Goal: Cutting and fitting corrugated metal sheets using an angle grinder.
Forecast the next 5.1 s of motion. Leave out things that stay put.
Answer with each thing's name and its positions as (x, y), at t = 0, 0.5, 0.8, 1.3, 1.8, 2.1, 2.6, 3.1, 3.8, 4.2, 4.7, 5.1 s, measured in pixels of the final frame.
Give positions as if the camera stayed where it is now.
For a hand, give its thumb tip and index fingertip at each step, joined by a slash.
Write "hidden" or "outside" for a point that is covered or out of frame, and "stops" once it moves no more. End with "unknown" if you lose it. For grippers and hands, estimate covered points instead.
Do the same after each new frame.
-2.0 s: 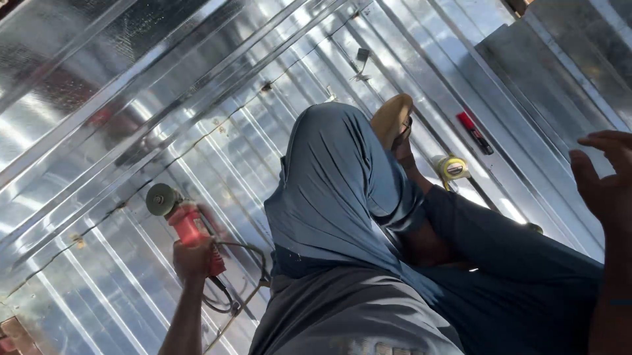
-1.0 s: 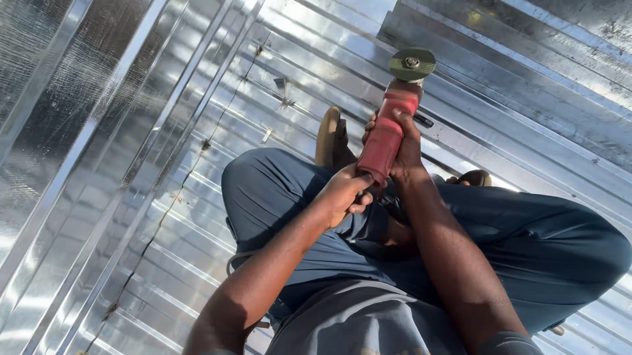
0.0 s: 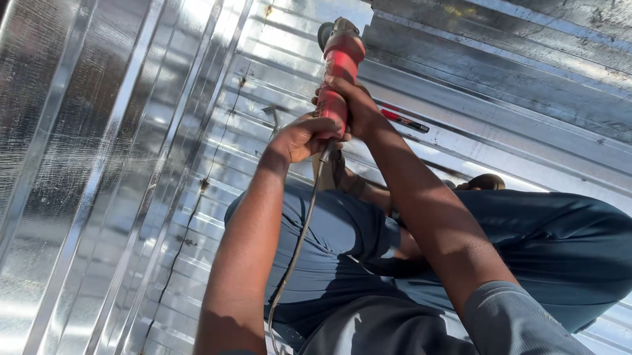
red angle grinder: (340, 75) (359, 36) (364, 39) (369, 36) stops
left hand: (335, 122)/(339, 124) (376, 88)/(367, 80) (374, 98)/(357, 81) (380, 89)/(372, 63) (377, 89)/(376, 73) (377, 91)/(371, 70) (370, 81)/(371, 80) (373, 89)/(370, 72) (379, 89)/(374, 68) (376, 89)/(374, 71) (386, 95)/(365, 75) (384, 94)/(367, 76)
right hand: (330, 78)/(321, 88) (340, 56)/(356, 57) (345, 53)/(373, 46) (349, 53)/(377, 43) (350, 57)/(377, 48) (351, 56)/(377, 48) (348, 58)/(376, 54) (348, 55)/(380, 49) (349, 54)/(375, 51) (350, 56)/(381, 48) (353, 55)/(373, 56) (351, 55)/(372, 54)

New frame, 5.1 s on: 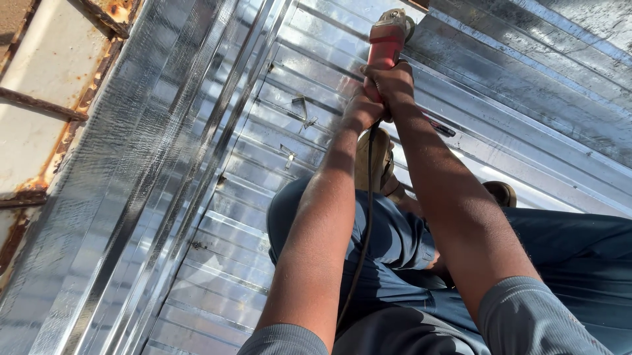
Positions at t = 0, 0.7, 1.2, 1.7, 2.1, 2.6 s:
red angle grinder: (383, 56) (385, 54) (378, 62) (386, 128) (321, 246) (182, 338)
left hand: (387, 111)/(369, 90) (386, 107)/(374, 86) (386, 121)/(364, 93) (367, 204)/(354, 157) (336, 340)/(324, 281) outside
right hand: (363, 69)/(381, 70) (364, 67)/(386, 69) (362, 71)/(366, 81) (383, 121)/(356, 122) (324, 276)/(300, 249) outside

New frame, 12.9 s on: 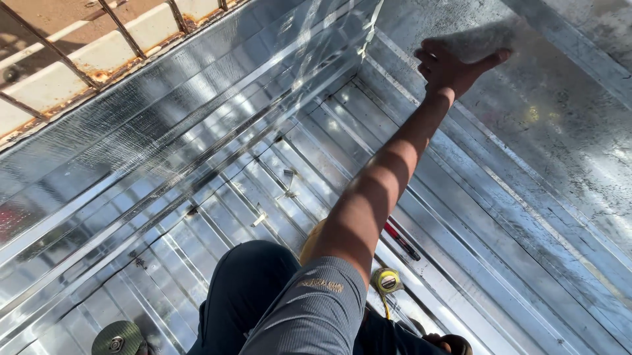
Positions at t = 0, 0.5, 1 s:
left hand: (506, 56)/(426, 33) (546, 49)/outside (481, 120)/(472, 85)

